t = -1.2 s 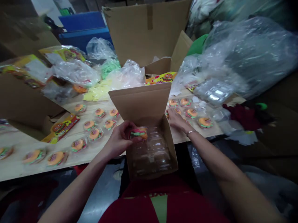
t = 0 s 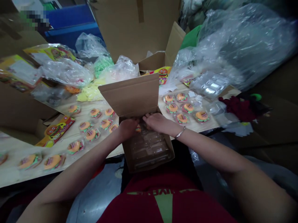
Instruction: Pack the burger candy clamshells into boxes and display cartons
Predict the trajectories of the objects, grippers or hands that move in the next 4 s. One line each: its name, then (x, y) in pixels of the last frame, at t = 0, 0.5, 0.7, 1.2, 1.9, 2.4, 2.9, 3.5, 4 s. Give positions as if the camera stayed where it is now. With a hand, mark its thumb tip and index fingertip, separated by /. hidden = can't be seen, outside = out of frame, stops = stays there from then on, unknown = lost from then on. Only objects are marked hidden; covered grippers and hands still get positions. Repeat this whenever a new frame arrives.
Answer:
burger candy clamshell: (182, 118) (182, 118) (182, 118) (179, 116) (174, 113) (142, 140) stops
burger candy clamshell: (202, 116) (202, 116) (202, 116) (200, 115) (195, 120) (154, 134) stops
burger candy clamshell: (114, 129) (114, 129) (114, 129) (114, 129) (114, 129) (114, 129) (114, 129) (116, 131) (104, 137)
burger candy clamshell: (188, 108) (188, 108) (188, 108) (188, 108) (188, 108) (188, 108) (188, 108) (184, 109) (192, 114)
right hand: (149, 123)/(146, 121) (151, 121)/(149, 122) (150, 122)/(148, 121) (205, 114)/(204, 113) (194, 119)/(198, 114) (155, 132)/(150, 131) (156, 133)/(150, 131) (187, 107)/(189, 106) (189, 117)/(193, 110)

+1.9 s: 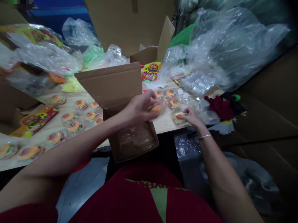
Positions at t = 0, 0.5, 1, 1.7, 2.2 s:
burger candy clamshell: (156, 108) (127, 134) stops
burger candy clamshell: (180, 116) (137, 128) (138, 129) stops
burger candy clamshell: (99, 122) (99, 122) (99, 122) (102, 124) (84, 128)
burger candy clamshell: (174, 103) (174, 103) (174, 103) (171, 106) (176, 111)
left hand: (156, 116)/(154, 104) (126, 135)/(129, 129) (124, 136)/(128, 129) (105, 123)/(97, 121) (90, 132)/(77, 125)
right hand: (178, 116)/(183, 111) (139, 126)/(134, 124) (140, 127)/(134, 125) (174, 104)/(176, 104) (173, 113)/(177, 107)

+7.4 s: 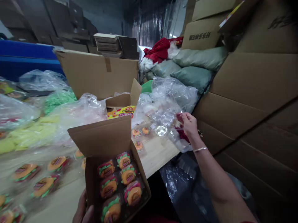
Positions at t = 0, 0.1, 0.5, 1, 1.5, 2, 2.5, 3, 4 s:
clear plastic insert tray: (165, 115) (167, 117) (169, 130) (144, 161) (119, 187) (121, 183) (123, 184) (120, 181) (122, 179)
left hand: (91, 201)/(91, 186) (89, 200)/(83, 183) (123, 183)/(120, 167) (128, 182)/(125, 186) (95, 205)/(87, 188) (131, 208)/(129, 174) (132, 206)/(131, 174) (122, 211)/(132, 186) (126, 209)/(132, 185)
right hand: (181, 113)/(178, 116) (188, 117)/(185, 120) (191, 130)/(188, 132) (188, 169)/(178, 147) (137, 170)/(134, 155) (134, 169)/(132, 159) (150, 207)/(135, 182) (143, 195)/(143, 186) (150, 191)/(149, 189)

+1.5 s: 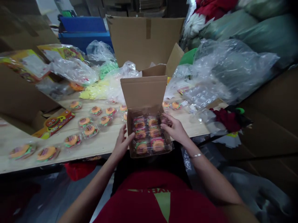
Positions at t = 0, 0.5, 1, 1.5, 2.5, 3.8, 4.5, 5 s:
burger candy clamshell: (176, 105) (176, 105) (176, 105) (176, 105) (176, 105) (174, 106) (178, 110) (185, 108)
left hand: (133, 134)/(127, 126) (154, 148)/(155, 129) (155, 147)/(156, 130) (147, 147)/(156, 136) (150, 147)/(156, 137) (151, 150)/(156, 137) (152, 149)/(158, 134) (151, 148)/(158, 133)
right hand: (164, 126)/(162, 115) (159, 127)/(159, 121) (169, 153)/(160, 134) (164, 145)/(165, 140) (170, 145)/(169, 144) (173, 111)/(172, 104) (180, 110)/(179, 107) (188, 105)/(183, 105)

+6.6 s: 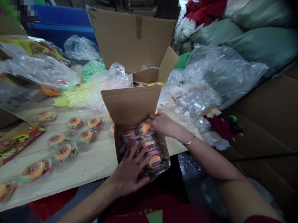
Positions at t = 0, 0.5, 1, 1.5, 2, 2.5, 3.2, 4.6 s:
burger candy clamshell: hidden hidden (162, 123) (173, 125) (129, 133) stops
burger candy clamshell: (159, 113) (159, 113) (159, 113) (159, 113) (159, 113) (159, 113) (158, 114) (150, 141)
burger candy clamshell: (87, 136) (87, 136) (87, 136) (87, 136) (87, 136) (87, 136) (87, 136) (113, 150)
left hand: (147, 179)/(154, 155) (147, 177)/(153, 154) (147, 175)/(155, 155) (147, 183)/(153, 160) (135, 137)/(130, 127) (130, 134)/(134, 128) (141, 168)/(141, 145) (127, 152)/(116, 142)
right hand: (153, 125)/(150, 124) (153, 126)/(148, 117) (159, 129)/(165, 121) (171, 127)/(175, 121) (137, 170)/(140, 143) (139, 166)/(138, 154) (158, 111)/(157, 111) (146, 147)/(151, 132)

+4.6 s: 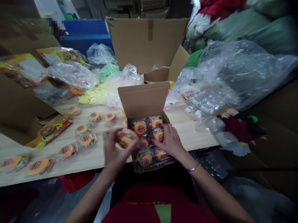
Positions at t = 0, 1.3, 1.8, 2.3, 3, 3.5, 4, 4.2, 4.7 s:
cardboard display carton with yellow printed lid: (147, 127) (147, 127) (147, 127) (147, 127) (147, 127) (147, 127) (150, 128) (160, 125) (164, 141)
clear plastic insert tray: (151, 144) (151, 144) (151, 144) (151, 144) (151, 144) (151, 144) (154, 146) (162, 141) (166, 150)
burger candy clamshell: (156, 123) (156, 123) (156, 123) (156, 123) (156, 123) (156, 123) (158, 124) (166, 120) hidden
burger candy clamshell: (140, 127) (140, 127) (140, 127) (140, 127) (140, 127) (140, 127) (142, 126) (150, 122) hidden
burger candy clamshell: (159, 134) (161, 135) (161, 135) (161, 135) (161, 135) (161, 135) (162, 136) (170, 133) hidden
burger candy clamshell: (126, 138) (143, 140) (143, 140) (143, 140) (143, 140) (143, 140) (144, 141) (152, 136) hidden
burger candy clamshell: (88, 140) (112, 140) (113, 143) (147, 152) (147, 160) (148, 161) (148, 160) (156, 154) (157, 155)
burger candy clamshell: hidden hidden (169, 119) (169, 127) (166, 154) (166, 157) (169, 154) (178, 150) (179, 151)
left hand: (138, 141)/(128, 131) (116, 144)/(113, 141) (118, 143)/(108, 137) (144, 160)/(140, 147) (148, 165)/(143, 147) (148, 165)/(147, 150) (138, 154)/(131, 139) (143, 147)/(137, 132) (144, 126)/(147, 126)
right hand: (154, 139)/(160, 126) (161, 106)/(159, 106) (169, 114)/(168, 118) unknown

